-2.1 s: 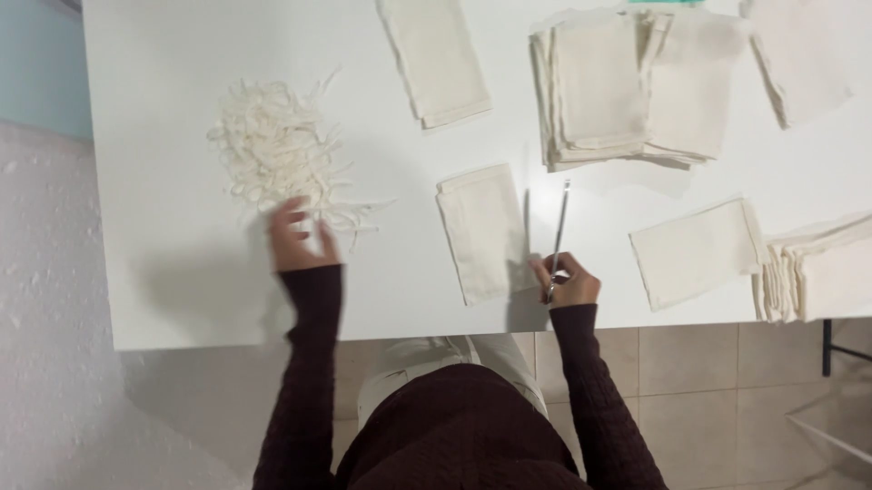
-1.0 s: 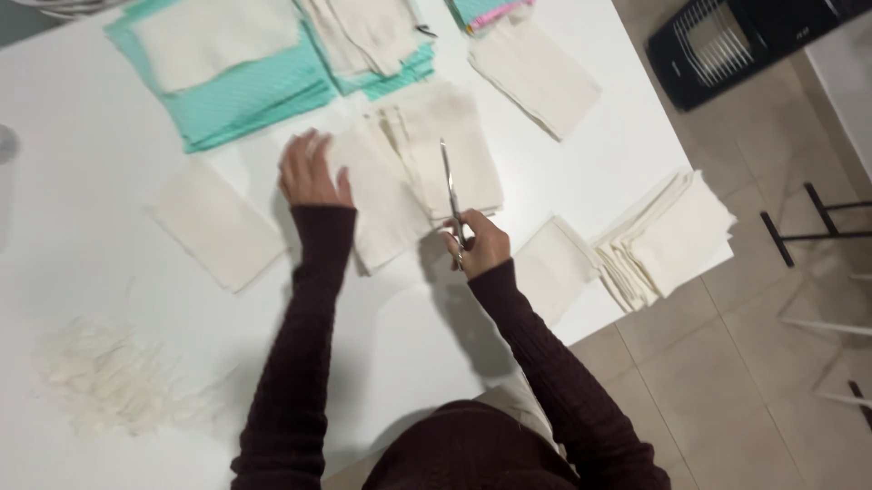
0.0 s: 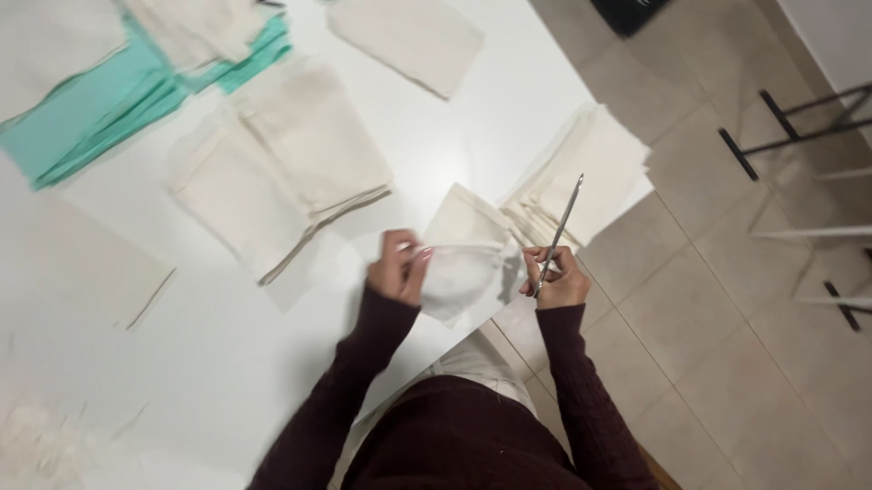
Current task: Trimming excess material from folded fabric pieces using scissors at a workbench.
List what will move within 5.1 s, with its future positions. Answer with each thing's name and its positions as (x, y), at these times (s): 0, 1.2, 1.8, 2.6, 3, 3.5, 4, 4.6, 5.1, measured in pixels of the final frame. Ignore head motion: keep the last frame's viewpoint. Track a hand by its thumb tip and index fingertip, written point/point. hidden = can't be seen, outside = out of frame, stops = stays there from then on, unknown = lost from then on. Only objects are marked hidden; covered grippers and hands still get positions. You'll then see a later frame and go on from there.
metal scissors: (557, 238) (261, 323) (332, 464) (325, 450) (325, 448) (320, 437) (315, 436) (307, 429) (294, 423)
folded cream fabric piece: (456, 279) (244, 380) stops
left hand: (426, 250)/(415, 243) (295, 439)/(281, 422) (245, 424)/(247, 409) (268, 437)/(273, 437) (259, 437)/(266, 435) (260, 436)/(267, 433) (254, 436)/(262, 428) (263, 433)/(268, 430) (262, 431)/(265, 429)
right hand: (526, 256)/(537, 265) (293, 337)/(274, 321) outside (325, 483)/(339, 479) (327, 484)/(343, 477) (322, 473)/(336, 468) (318, 470)/(334, 468) (308, 464)/(325, 460) (294, 455)/(314, 457)

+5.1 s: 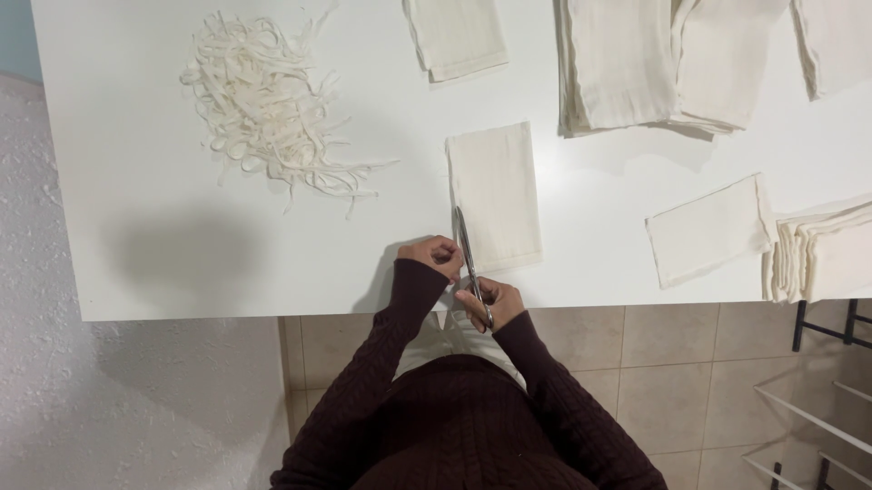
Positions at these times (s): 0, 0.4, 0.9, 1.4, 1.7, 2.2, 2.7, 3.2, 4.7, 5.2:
metal scissors: (471, 269) (471, 269) (468, 264) (469, 257) (468, 252) (527, 252) (512, 156) (559, 245) (538, 300) (537, 288)
folded cream fabric piece: (495, 197) (495, 197) (495, 197) (495, 197) (495, 197) (495, 196) (471, 206) (476, 189) stops
thin cream fabric strip: hidden (452, 231) (450, 216) (453, 213) (450, 216) (387, 191) stops
left hand: (458, 256)/(457, 257) (443, 243)/(437, 245) (446, 224)/(444, 221) (448, 223)/(445, 228) (442, 226)/(439, 230) (447, 209)/(473, 193) (475, 265)/(506, 251) (510, 239)/(517, 205) (529, 234)/(524, 190) (525, 229)/(522, 187)
right hand: (458, 295)/(470, 309) (458, 295)/(471, 307) (454, 288)/(466, 303) (454, 281)/(468, 297) (455, 276)/(469, 295) (509, 276)/(513, 268) (527, 189)/(527, 175) (546, 278)/(556, 276) (521, 327)/(533, 333) (520, 316)/(534, 320)

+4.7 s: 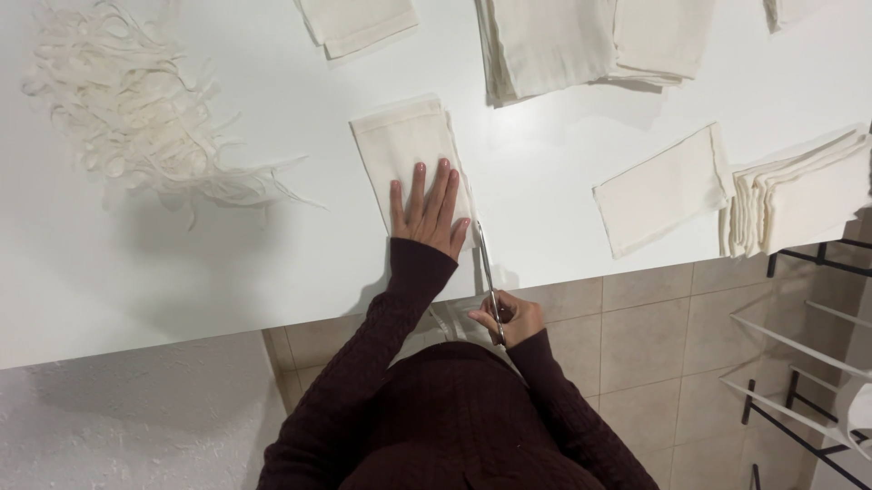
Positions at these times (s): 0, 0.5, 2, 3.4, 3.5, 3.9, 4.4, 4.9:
metal scissors: (489, 283) (487, 271) (480, 242) (475, 219) (476, 220) (474, 209) (470, 201) (470, 195)
left hand: (468, 218)/(456, 171) (462, 214)/(454, 168) (455, 212)/(452, 165) (442, 215)/(449, 165) (441, 214)/(449, 165) (442, 224)/(447, 167) stops
right hand: (473, 314)/(486, 317) (471, 301)/(487, 304) (461, 273)/(478, 281) (455, 254)/(472, 260) (456, 255)/(471, 261) (452, 244)/(474, 254) (449, 239)/(471, 252) (447, 228)/(466, 240)

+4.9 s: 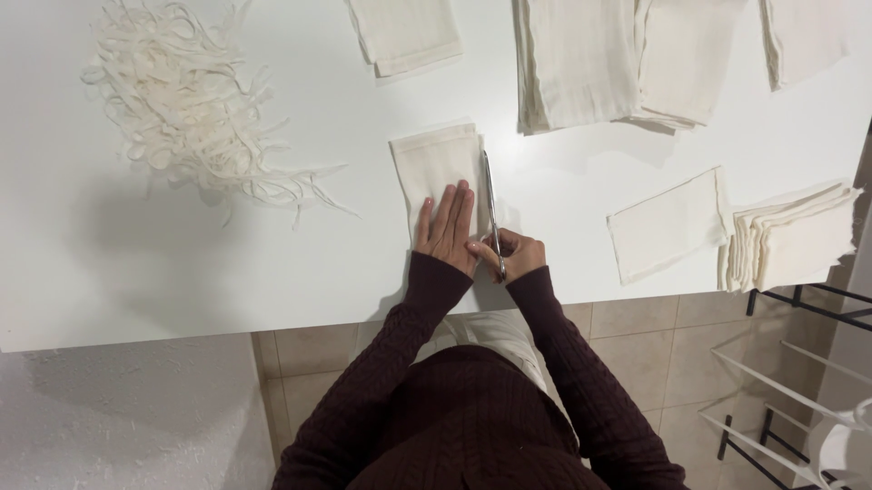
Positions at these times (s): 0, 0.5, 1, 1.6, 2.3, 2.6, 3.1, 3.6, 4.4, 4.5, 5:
metal scissors: (493, 216) (491, 209) (491, 203) (514, 200) (480, 200) (535, 204) (598, 226) (626, 228) (627, 228) (606, 226) (469, 174)
thin cream fabric strip: hidden hidden hidden (500, 207) (500, 207) (500, 207) (500, 207) (512, 235) (465, 205) (381, 202) hidden
left hand: (470, 239)/(472, 190) (468, 238)/(469, 190) (461, 243)/(464, 191) (460, 245)/(463, 192) (454, 217)/(449, 178) (452, 219)/(439, 179) (506, 244)/(504, 200) (529, 233)/(536, 186) (475, 220)/(471, 217) (402, 211)/(402, 214) (404, 276)/(428, 262)
right hand: (470, 247)/(486, 259) (469, 241)/(485, 253) (468, 234)/(484, 245) (489, 230)/(503, 242) (479, 235)/(490, 223) (525, 232)/(535, 222) (572, 246)/(582, 250) (598, 248)/(608, 255) (597, 250)/(606, 255) (581, 248)/(590, 252) (472, 209)/(474, 195)

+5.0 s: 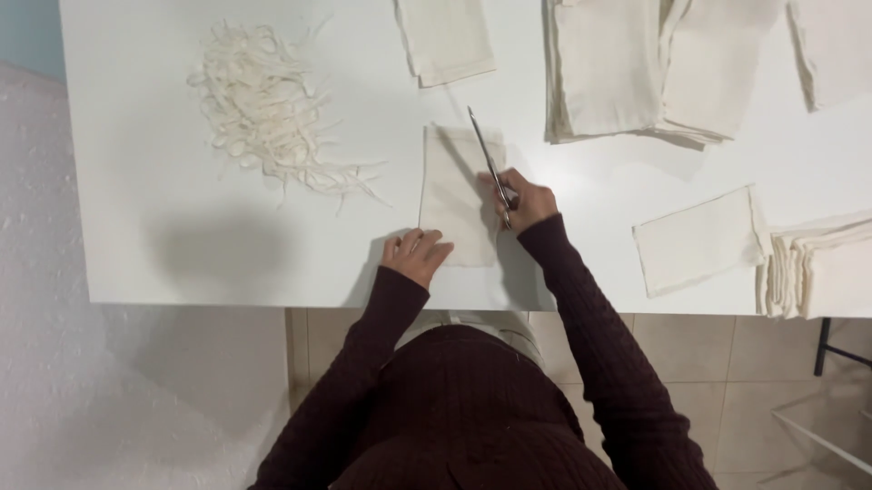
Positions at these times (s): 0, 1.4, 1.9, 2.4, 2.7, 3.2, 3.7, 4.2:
metal scissors: (492, 169) (472, 303) (476, 305) (476, 305) (478, 293) (478, 290) (480, 291) (479, 276)
folded cream fabric piece: (462, 196) (527, 218) stops
left hand: (426, 261)/(450, 247) (457, 263)/(453, 266) (465, 264)/(461, 268) (466, 262)/(461, 266) (467, 267)/(464, 270) (465, 251)/(466, 258) stops
right hand: (493, 201)/(495, 189) (460, 328)/(471, 335) (461, 330)/(474, 338) (462, 330)/(476, 342) (465, 316)/(474, 327) (463, 316)/(474, 323) (464, 318)/(479, 327) (465, 300)/(475, 310)

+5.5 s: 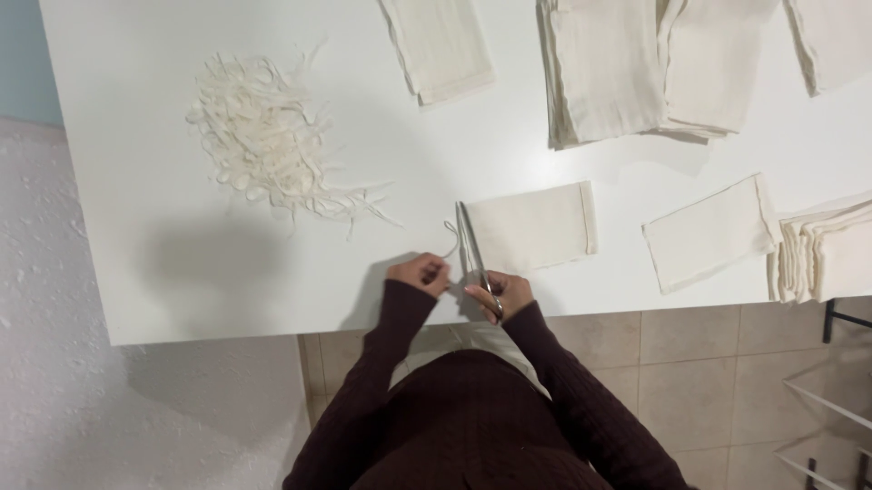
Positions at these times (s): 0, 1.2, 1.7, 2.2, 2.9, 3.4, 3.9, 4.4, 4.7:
metal scissors: (480, 264) (620, 158) (780, 285) (799, 280) (539, 220) (518, 245) (510, 329) (497, 316) (500, 323)
folded cream fabric piece: (529, 229) (591, 94) (576, 68) stops
folded cream fabric piece: (710, 233) (710, 233) (691, 243) (735, 215) (522, 232) (486, 213) (480, 203) stops
thin cream fabric strip: (451, 242) hidden hidden hidden (335, 251) stops
left hand: (445, 273)/(444, 271) (598, 10)/outside (703, 222)/(751, 184) (721, 217)/(708, 202) (484, 290)/(489, 274) (451, 289)/(456, 280) (468, 288)/(468, 289) (468, 272)/(467, 278) (469, 274)/(464, 276)
right hand: (466, 289)/(482, 301) (582, 175)/(593, 184) (736, 280)/(741, 293) (752, 277)/(756, 290) (543, 248)/(546, 226) (501, 288)/(518, 281) (508, 360)/(520, 360) (494, 348)/(507, 349) (496, 356)/(508, 359)

